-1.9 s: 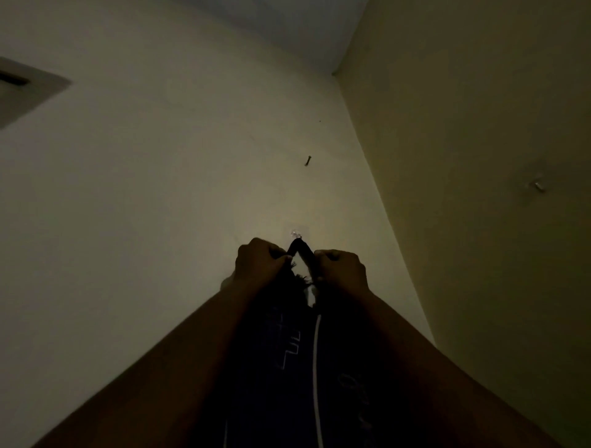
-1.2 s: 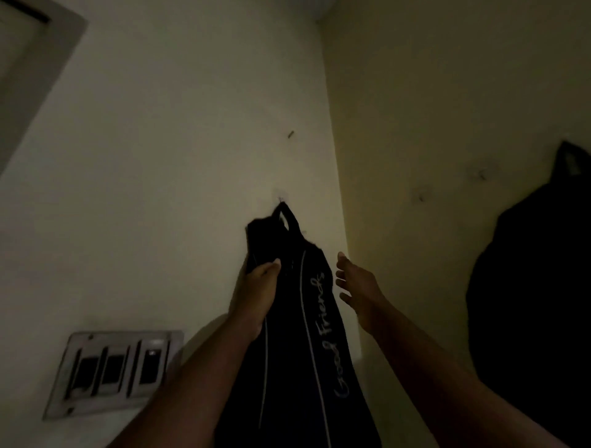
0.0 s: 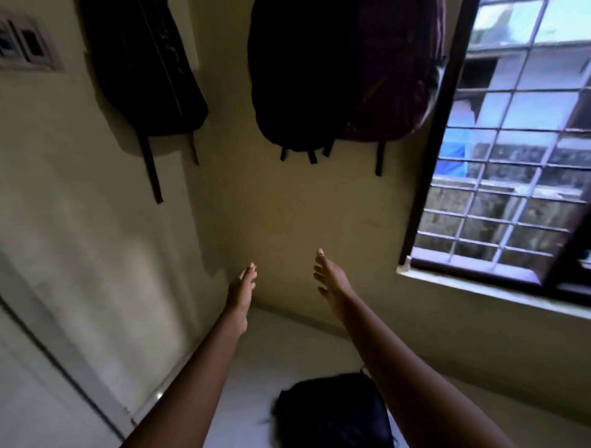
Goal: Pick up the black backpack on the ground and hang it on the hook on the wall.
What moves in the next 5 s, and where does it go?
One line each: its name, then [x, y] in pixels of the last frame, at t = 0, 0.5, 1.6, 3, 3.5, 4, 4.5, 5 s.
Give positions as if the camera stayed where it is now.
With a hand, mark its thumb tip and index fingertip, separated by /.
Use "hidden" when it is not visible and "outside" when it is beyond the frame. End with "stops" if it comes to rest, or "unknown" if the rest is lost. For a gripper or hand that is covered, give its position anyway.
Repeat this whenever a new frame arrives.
black backpack with green zipper tag: [332, 416] [332, 416] [333, 417] [279, 416] [283, 397] [289, 383] [254, 296] [212, 148]
left hand: [252, 267]/[257, 266] [264, 359]/[266, 362] [275, 422]/[274, 426] [269, 385]/[265, 384] [268, 367]/[263, 360] [270, 322]/[267, 322] [232, 222]/[229, 223] [195, 81]/[195, 81]
right hand: [316, 251]/[315, 266] [314, 337]/[312, 347] [289, 419]/[291, 417] [269, 369]/[272, 366] [278, 366]/[280, 369] [279, 320]/[278, 319] [241, 222]/[242, 224] [205, 82]/[211, 88]

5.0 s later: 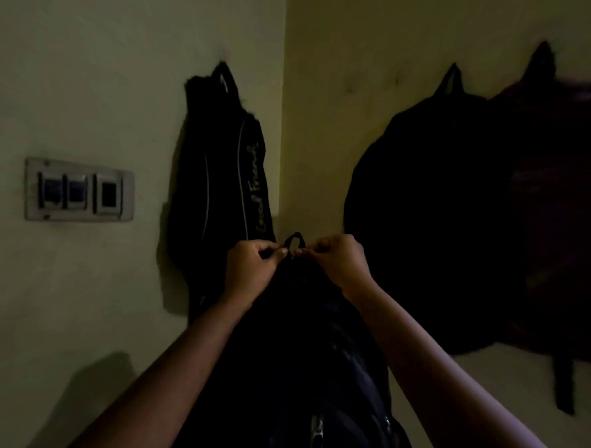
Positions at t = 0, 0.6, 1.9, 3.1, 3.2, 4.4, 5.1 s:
black backpack with green zipper tag: [295, 374] [304, 217] [326, 157] [315, 190] stops
left hand: [283, 246]/[282, 244] [312, 144]/[312, 147] [343, 86]/[343, 87] [316, 120]/[321, 120] [308, 132]/[312, 132] unknown
right hand: [297, 249]/[302, 256] [322, 144]/[326, 146] [356, 85]/[363, 89] [347, 120]/[347, 127] [342, 133]/[343, 141] unknown

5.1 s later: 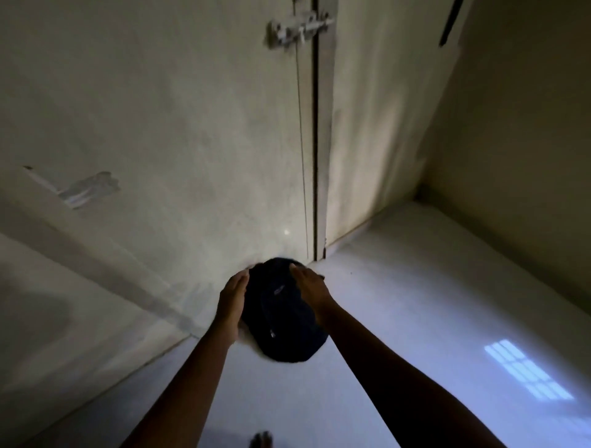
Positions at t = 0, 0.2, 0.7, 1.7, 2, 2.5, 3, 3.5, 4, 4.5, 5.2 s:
black RBK backpack: [284, 311] [284, 311] [283, 302] [238, 320] [224, 349] [244, 352] [344, 300] [571, 166] outside outside outside
left hand: [245, 276]/[247, 271] [230, 283]/[231, 281] [241, 290]/[240, 285] [234, 300]/[235, 293] [223, 312]/[234, 300] [243, 325]/[262, 300] [373, 199]/[382, 196] outside outside outside unknown
right hand: [287, 268]/[284, 277] [259, 285]/[259, 294] [253, 278]/[264, 291] [267, 293]/[265, 294] [249, 303]/[265, 287] [269, 316]/[265, 319] [397, 213]/[389, 209] outside outside outside unknown

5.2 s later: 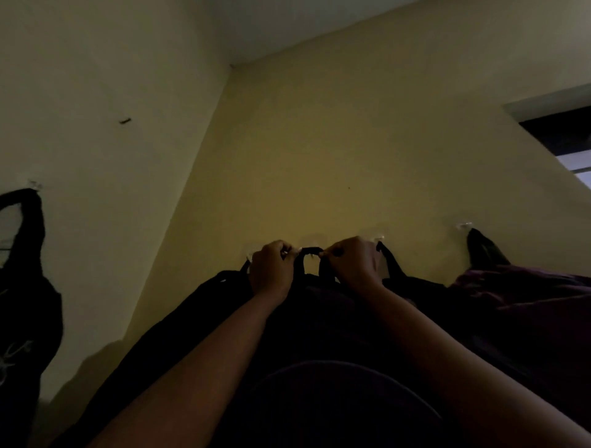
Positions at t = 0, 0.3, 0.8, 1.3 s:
black RBK backpack: [319, 388] [330, 368] [327, 379] [315, 398]
left hand: [296, 243]/[291, 249] [297, 237]/[291, 241] [301, 256]/[294, 262] [290, 252]/[290, 265]
right hand: [324, 251]/[325, 253] [324, 242]/[323, 243] [320, 255]/[322, 254] [315, 249]/[323, 270]

